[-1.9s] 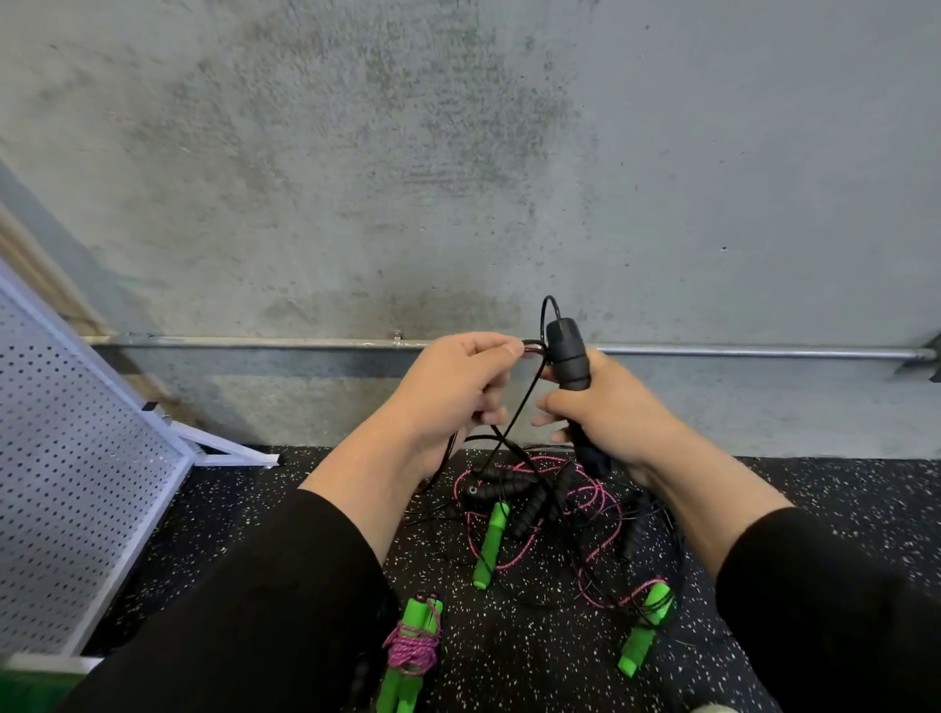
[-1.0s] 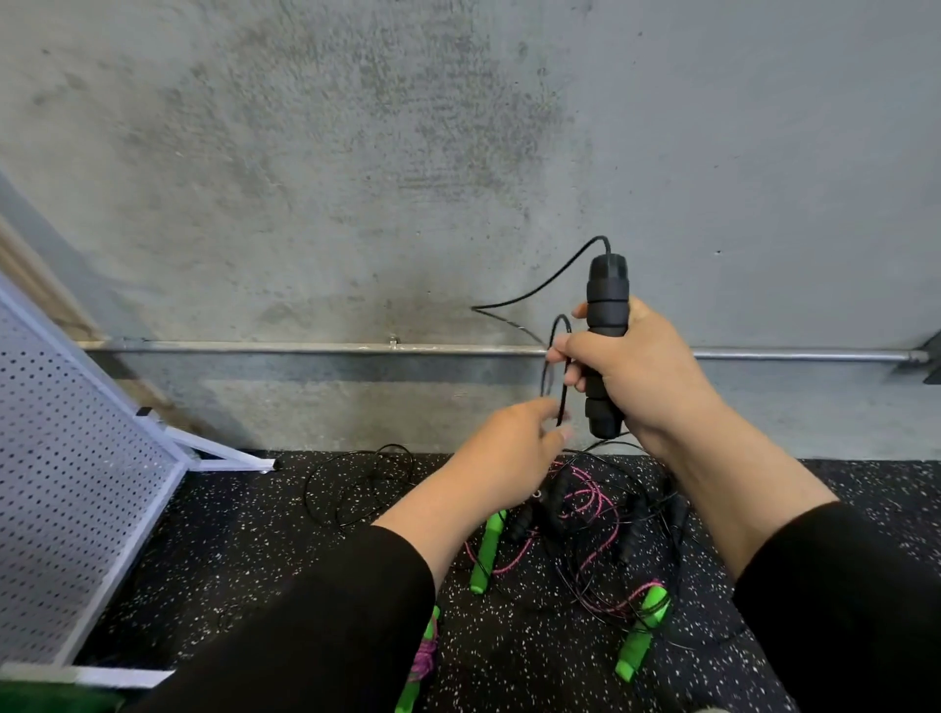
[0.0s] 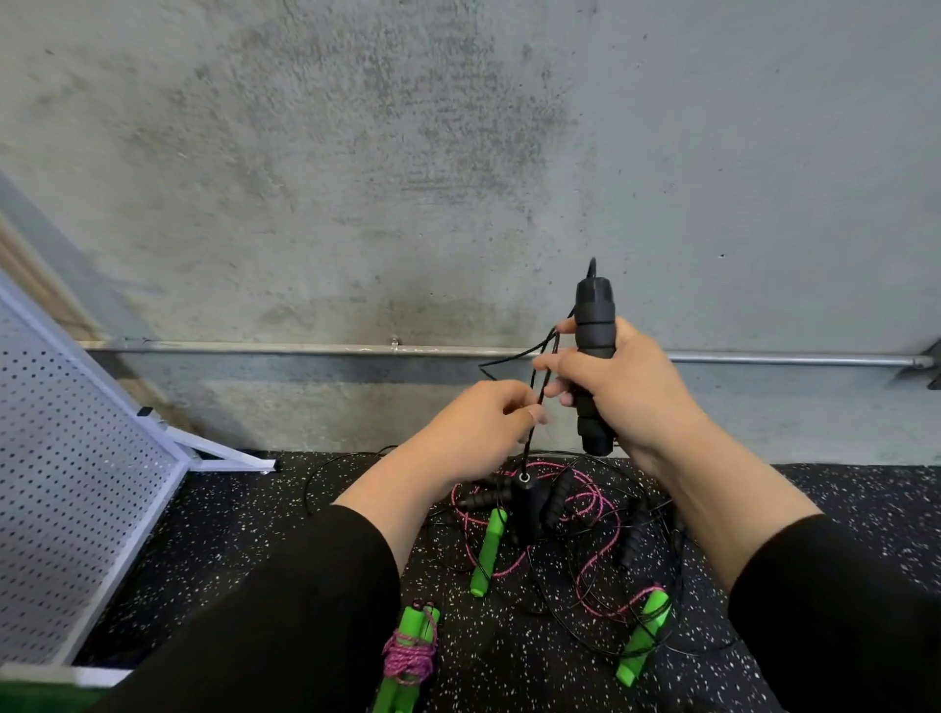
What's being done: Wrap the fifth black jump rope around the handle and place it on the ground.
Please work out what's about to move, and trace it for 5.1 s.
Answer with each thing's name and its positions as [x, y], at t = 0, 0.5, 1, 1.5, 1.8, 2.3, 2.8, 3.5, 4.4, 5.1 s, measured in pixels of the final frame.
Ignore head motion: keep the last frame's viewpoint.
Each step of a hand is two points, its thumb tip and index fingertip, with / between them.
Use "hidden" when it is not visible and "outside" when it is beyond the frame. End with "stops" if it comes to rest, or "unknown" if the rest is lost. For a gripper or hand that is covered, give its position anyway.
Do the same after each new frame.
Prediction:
black jump rope with foam handles: [594, 350] [573, 380] [564, 409] [577, 516] [643, 584] [548, 582] [504, 507] [517, 358] [498, 392] [550, 361]
left hand: [542, 406]/[539, 427] [488, 361]/[518, 353] [531, 442]/[530, 428] [549, 464]/[547, 486] [624, 492]/[591, 508] [531, 409]/[540, 427] [369, 342]/[408, 295] [487, 388]/[501, 413] [483, 375]/[477, 405] [490, 374]/[507, 427]
right hand: [547, 361]/[560, 333] [536, 389]/[542, 362] [535, 347]/[543, 329] [563, 495]/[559, 483] [623, 641]/[596, 553] [587, 566]/[453, 622] [511, 477]/[452, 502] [528, 340]/[494, 340] [496, 411]/[501, 363] [556, 402]/[548, 342]

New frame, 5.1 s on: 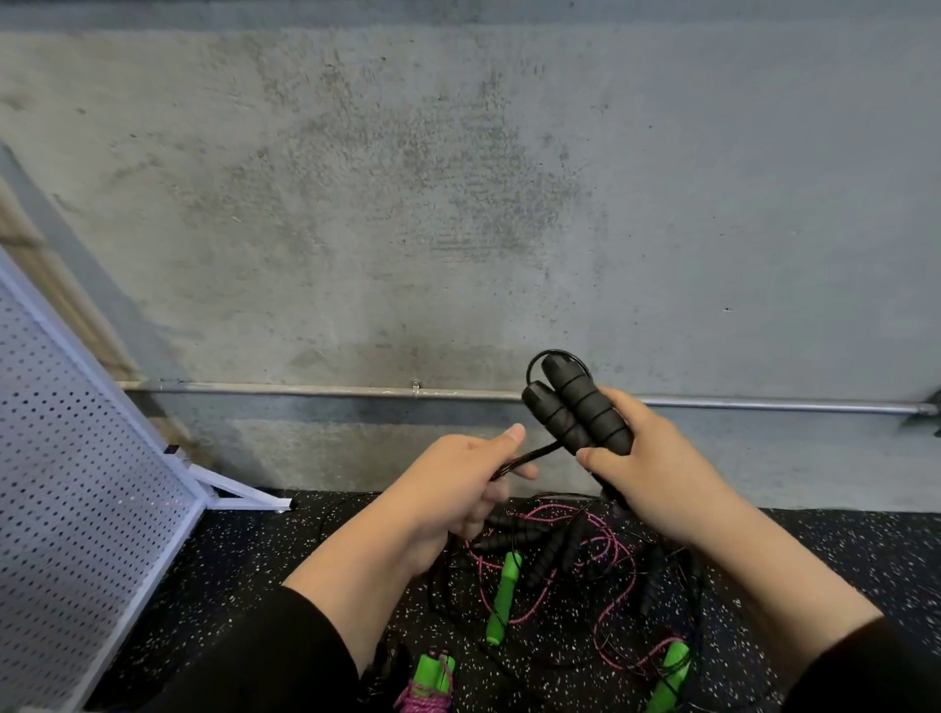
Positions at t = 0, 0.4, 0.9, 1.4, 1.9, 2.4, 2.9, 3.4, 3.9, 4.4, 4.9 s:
black jump rope with foam handles: [573, 412] [518, 451] [550, 450] [540, 443] [552, 443] [561, 445] [557, 428] [547, 435] [564, 402] [529, 426] [537, 420]
left hand: [520, 424]/[534, 473] [502, 403]/[517, 464] [522, 417]/[511, 451] [499, 390]/[535, 439] [518, 414]/[519, 451] [537, 434]/[528, 465] [515, 404]/[541, 468] [508, 406]/[516, 437] [511, 396]/[540, 441] [512, 398]/[525, 456] [517, 406]/[514, 446]
right hand: [580, 450]/[571, 394] [537, 501]/[515, 414] [544, 452]/[542, 407] [544, 453]/[536, 426] [566, 408]/[533, 438] [558, 430]/[550, 445] [555, 460]/[560, 398] [597, 401]/[548, 434] [600, 400]/[572, 394] [546, 475]/[528, 413] [592, 403]/[541, 433]

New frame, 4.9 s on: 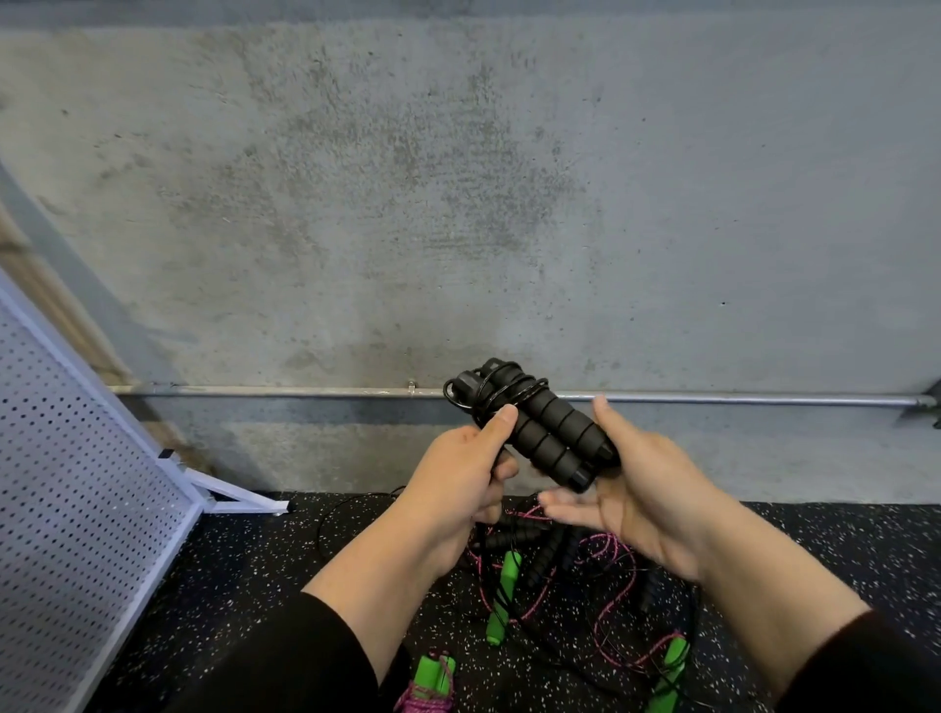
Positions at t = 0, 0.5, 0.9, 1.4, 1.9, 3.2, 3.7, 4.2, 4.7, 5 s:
black jump rope with foam handles: [532, 419] [585, 346] [539, 395] [529, 408] [554, 395] [562, 368] [529, 421] [543, 415] [559, 381] [537, 412]
left hand: [512, 405]/[509, 446] [502, 383]/[536, 424] [510, 389]/[532, 432] [512, 400]/[517, 432] [510, 393]/[529, 438] [497, 382]/[526, 434] [509, 402]/[492, 447] [499, 389]/[495, 436] [526, 402]/[540, 439] [519, 386]/[548, 441]
right hand: [588, 401]/[536, 432] [624, 367]/[595, 371] [544, 457]/[560, 396] [548, 422]/[556, 408] [578, 396]/[564, 388] [593, 394]/[578, 386] [533, 483]/[553, 418] [579, 407]/[531, 441] [590, 383]/[570, 389] [541, 445]/[562, 391]

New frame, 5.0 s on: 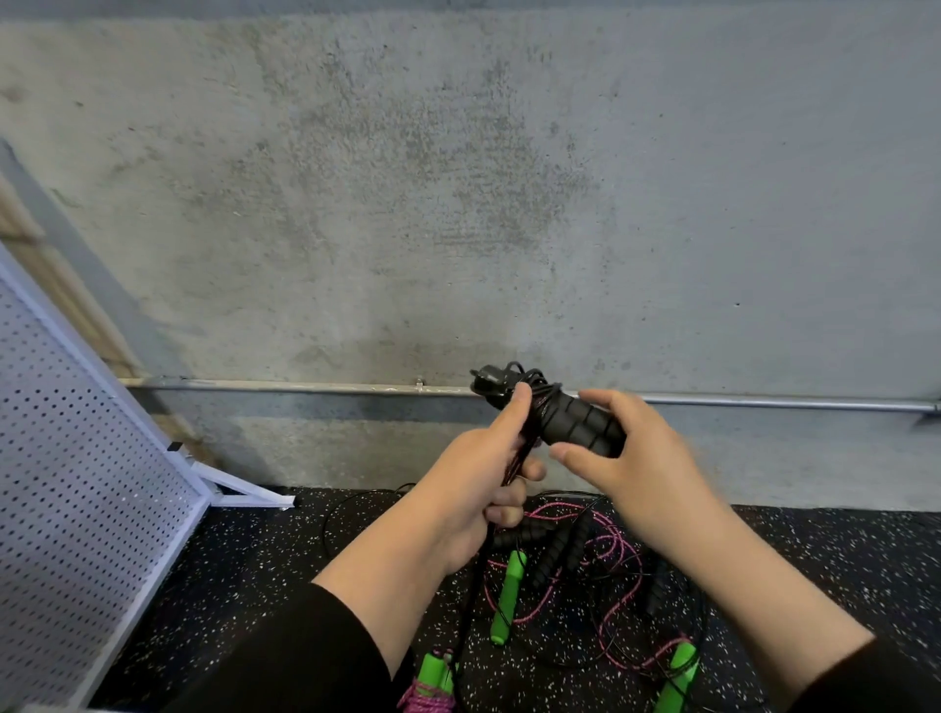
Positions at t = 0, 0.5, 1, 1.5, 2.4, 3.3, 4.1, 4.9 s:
black jump rope with foam handles: [548, 412] [541, 415] [549, 397] [539, 418] [543, 411] [551, 409] [535, 405] [528, 419]
left hand: [531, 386]/[559, 441] [528, 391]/[526, 439] [521, 384]/[550, 446] [515, 387]/[534, 430] [512, 378]/[520, 429] [521, 387]/[548, 449] [519, 390]/[511, 425] [525, 384]/[543, 430]
right hand: [551, 446]/[574, 391] [585, 410]/[533, 448] [578, 413]/[580, 379] [573, 397]/[561, 409] [592, 394]/[535, 435] [560, 449]/[582, 385] [574, 410]/[535, 444] [531, 459]/[543, 404]

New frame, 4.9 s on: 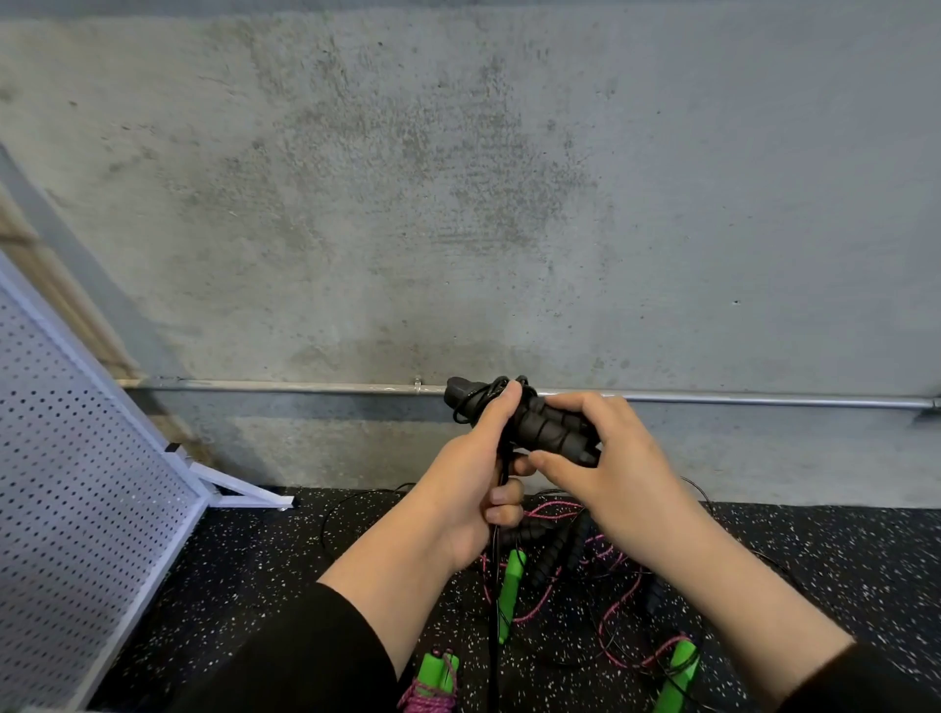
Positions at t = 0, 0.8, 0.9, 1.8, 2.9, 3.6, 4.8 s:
black jump rope with foam handles: [526, 418] [550, 379] [548, 382] [543, 407] [544, 412] [584, 426] [579, 439]
left hand: [523, 383]/[541, 429] [533, 390]/[551, 445] [520, 379]/[548, 442] [519, 380]/[544, 432] [522, 452]/[512, 443] [511, 387]/[505, 437] [521, 393]/[548, 390]
right hand: [529, 458]/[541, 403] [593, 398]/[577, 388] [592, 400]/[577, 383] [552, 431]/[561, 400] [540, 455]/[566, 391] [588, 389]/[579, 383] [567, 404]/[561, 403]

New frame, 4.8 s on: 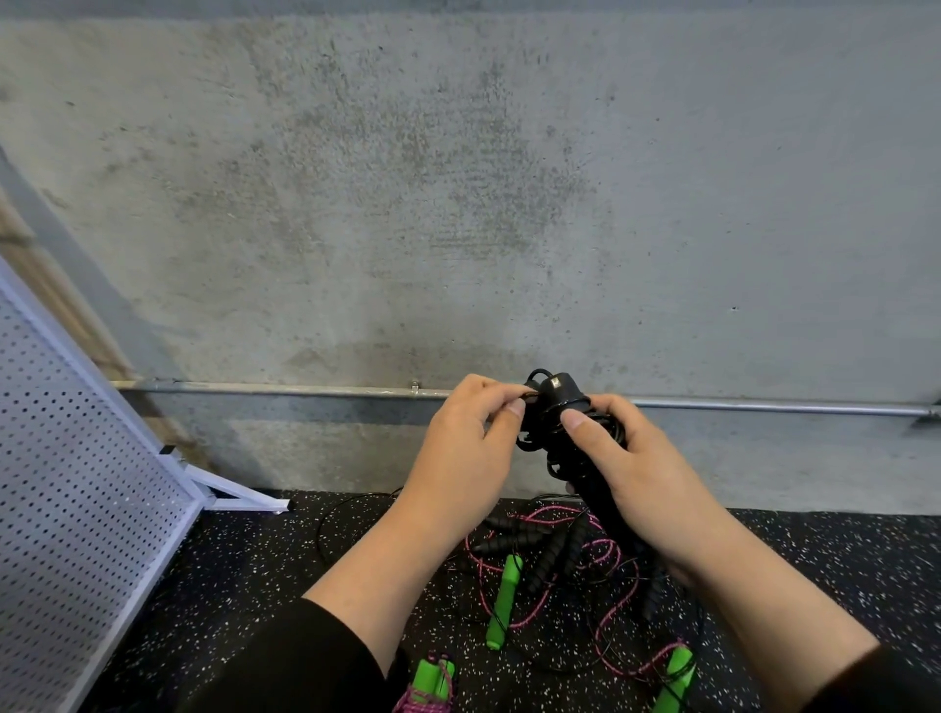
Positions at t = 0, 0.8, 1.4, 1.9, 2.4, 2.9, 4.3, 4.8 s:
black jump rope with foam handles: [576, 445] [581, 454] [583, 459] [584, 458] [583, 456] [581, 455] [524, 467] [375, 538]
left hand: [519, 399]/[546, 396] [542, 438]/[546, 376] [543, 423]/[548, 405] [541, 422]/[551, 420] [540, 418]/[558, 418] [527, 414]/[535, 391] [463, 407]/[471, 438] [379, 483]/[378, 494]
right hand: [565, 411]/[559, 409] [582, 393]/[561, 413] [579, 391]/[559, 423] [576, 388]/[558, 423] [564, 400]/[558, 404] [567, 397]/[556, 406] [524, 423]/[519, 437] [388, 523]/[401, 523]

